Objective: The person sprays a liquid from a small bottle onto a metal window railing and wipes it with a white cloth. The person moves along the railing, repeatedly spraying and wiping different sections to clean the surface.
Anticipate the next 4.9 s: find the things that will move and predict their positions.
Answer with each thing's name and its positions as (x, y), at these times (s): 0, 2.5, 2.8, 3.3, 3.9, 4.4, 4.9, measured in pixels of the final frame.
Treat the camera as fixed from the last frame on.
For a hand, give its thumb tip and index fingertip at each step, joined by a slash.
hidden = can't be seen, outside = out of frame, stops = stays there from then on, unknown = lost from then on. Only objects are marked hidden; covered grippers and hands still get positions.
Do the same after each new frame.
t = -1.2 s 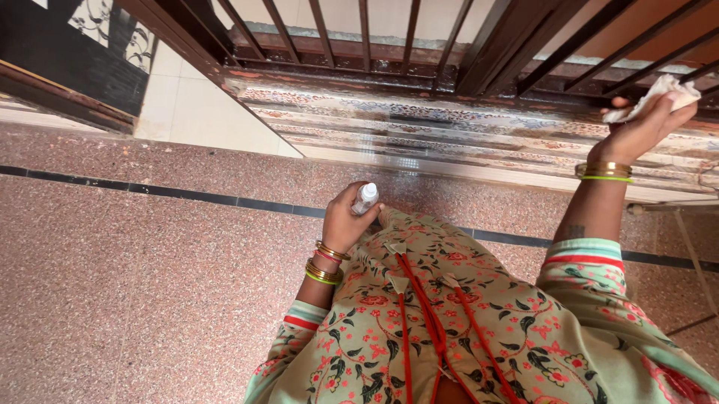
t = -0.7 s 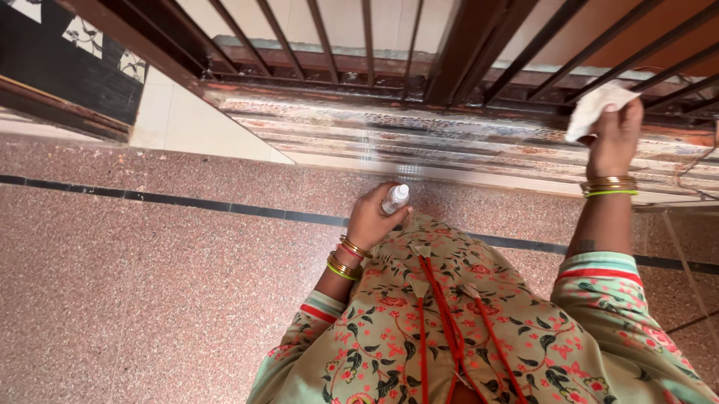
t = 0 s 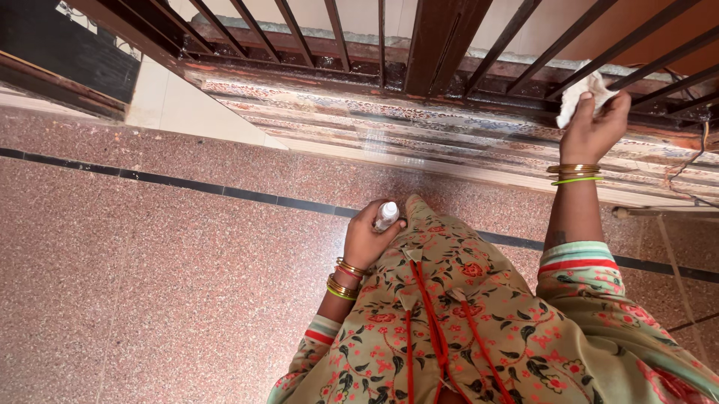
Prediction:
small clear spray bottle: (386, 215) (289, 179) (281, 183) (279, 189) (293, 192) (339, 190) (363, 202)
white cloth: (584, 93) hidden hidden hidden (657, 45) (593, 94) (576, 110)
left hand: (404, 223)/(391, 201) (309, 185)/(297, 171) (301, 186)/(288, 174) (296, 192)/(285, 181) (311, 195)/(301, 184) (356, 196)/(348, 181) (381, 207)/(373, 194)
right hand: (589, 96)/(600, 88) (709, 40)/(670, 42) (693, 40)/(655, 39) (679, 36)/(639, 34) (674, 47)/(660, 60) (604, 88)/(616, 92) (581, 104)/(604, 104)

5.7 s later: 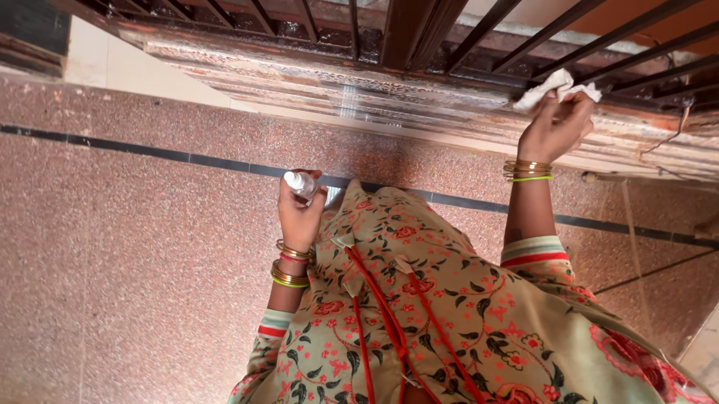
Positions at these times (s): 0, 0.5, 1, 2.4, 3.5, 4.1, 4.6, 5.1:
small clear spray bottle: (301, 184) (204, 158) (142, 149) (186, 167) (172, 167) (97, 184) (91, 173) (145, 132)
white cloth: (556, 89) (519, 90) (471, 87) (350, 65) (442, 81) (370, 53) (323, 45) (311, 49)
left hand: (323, 188)/(308, 173) (231, 164)/(218, 148) (170, 155)/(155, 139) (213, 173)/(200, 158) (198, 171)/(182, 157) (124, 185)/(108, 173) (118, 179)/(102, 162) (158, 160)/(151, 133)
right hand: (551, 96)/(558, 98) (512, 100)/(529, 91) (464, 92)/(487, 80) (357, 69)/(355, 69) (439, 92)/(453, 85) (369, 65)/(391, 47) (329, 53)/(332, 35) (315, 59)/(311, 34)

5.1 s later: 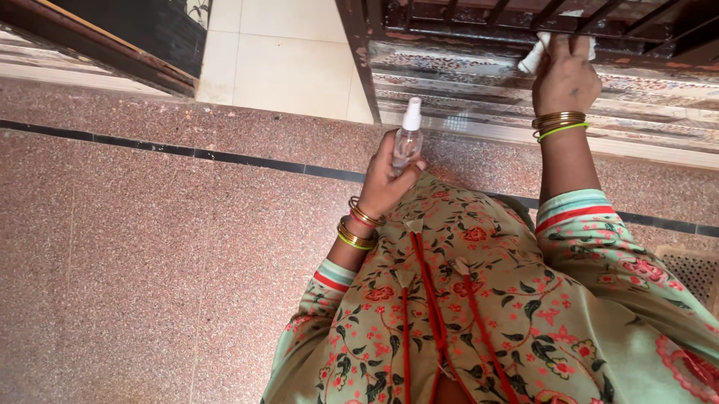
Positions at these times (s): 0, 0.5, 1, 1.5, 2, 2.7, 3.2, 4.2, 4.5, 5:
small clear spray bottle: (409, 137) (496, 115) (569, 103) (627, 105) (573, 144) (517, 173) (550, 155) (604, 150) (600, 145) (557, 168)
white cloth: (553, 49) (588, 54) (619, 77) (660, 166) outside outside outside outside outside outside
left hand: (418, 164)/(414, 137) (514, 136)/(498, 106) (571, 127)/(565, 92) (635, 133)/(622, 102) (584, 162)/(571, 143) (533, 189)/(514, 174) (563, 172)/(543, 149) (619, 176)/(587, 152) (609, 164)/(583, 144) (556, 181)/(541, 161)
right hand: (555, 59)/(558, 33) (592, 62)/(593, 40) (620, 94)/(617, 73) (659, 173)/(664, 166) outside outside outside outside outside outside

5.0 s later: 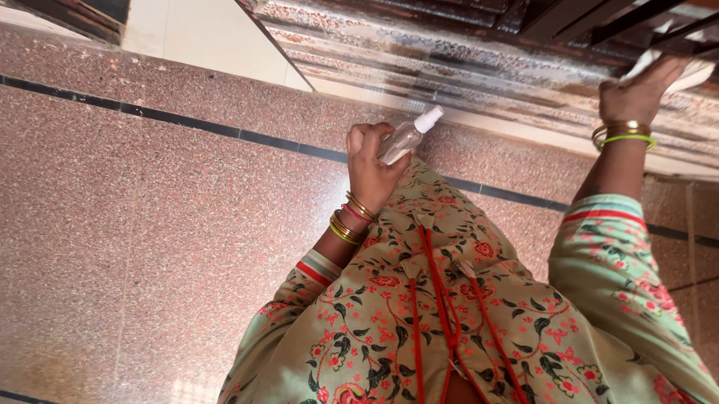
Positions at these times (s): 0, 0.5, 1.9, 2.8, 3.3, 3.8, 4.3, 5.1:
small clear spray bottle: (407, 137) (407, 129) (591, 163) (605, 162) (590, 148) (610, 152) (623, 149) (573, 141)
white cloth: (671, 67) (669, 72) (661, 75) (713, 84) (710, 85) (709, 87) (704, 87) (718, 90)
left hand: (409, 151)/(389, 128) (418, 157)/(403, 119) (580, 174)/(592, 148) (615, 178)/(591, 163) (599, 164)/(581, 148) (609, 158)/(617, 145) (625, 162)/(627, 140) (557, 147)/(567, 138)
right hand: (609, 91)/(675, 50) (600, 88)/(684, 54) (613, 105)/(675, 56) (660, 117)/outside (657, 117)/outside (656, 119)/outside (654, 119)/outside (648, 115)/outside

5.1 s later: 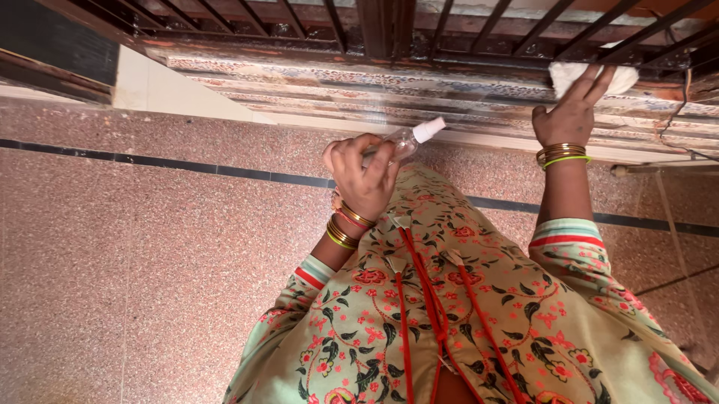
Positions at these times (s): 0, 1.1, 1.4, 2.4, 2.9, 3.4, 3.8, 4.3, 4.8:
small clear spray bottle: (404, 144) (314, 127) (337, 123) (410, 132) (484, 146) (441, 142) (399, 147) (373, 172) (351, 169)
white cloth: (592, 79) (611, 79) (607, 82) (584, 79) (587, 73) (596, 75) (624, 72) (669, 80) (678, 77)
left hand: (398, 150)/(391, 141) (308, 134)/(302, 136) (321, 130)/(322, 131) (399, 141)/(399, 134) (473, 158)/(466, 144) (457, 158)/(432, 136) (413, 161)/(386, 138) (365, 182)/(373, 154) (359, 185)/(351, 153)
right hand: (540, 110)/(602, 66) (554, 104)/(627, 72) (547, 106)/(621, 75) (529, 104)/(584, 74) (546, 105)/(588, 56) (562, 105)/(603, 69) (570, 100)/(625, 68) (603, 103)/(675, 69) (618, 95)/(672, 76)

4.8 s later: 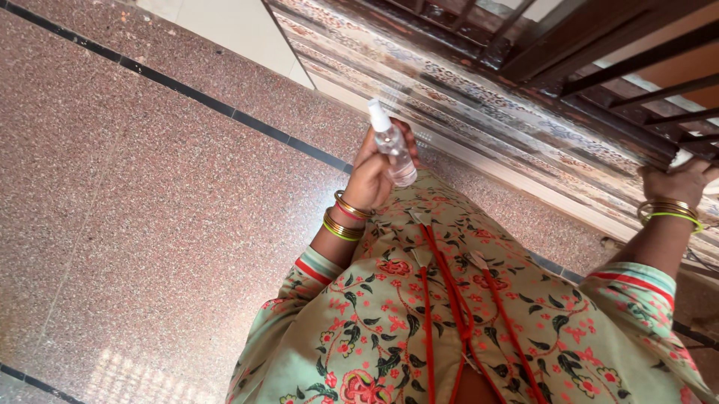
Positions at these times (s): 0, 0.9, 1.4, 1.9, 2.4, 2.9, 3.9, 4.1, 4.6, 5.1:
small clear spray bottle: (392, 145) (327, 127) (386, 2) outside outside outside outside outside outside outside
white cloth: (692, 166) (717, 160) outside outside outside outside outside outside (718, 179) (717, 178)
left hand: (394, 163)/(398, 129) (340, 131)/(331, 119) (405, 23)/outside outside outside outside outside outside outside outside
right hand: (636, 165)/(686, 164) (654, 166)/(683, 152) (659, 158)/(688, 154) (656, 163)/(679, 154) (658, 167)/(695, 166) (658, 166)/(701, 171) (656, 158)/(683, 158) (646, 160)/(668, 157) (646, 165)/(702, 165) (645, 165)/(702, 165)

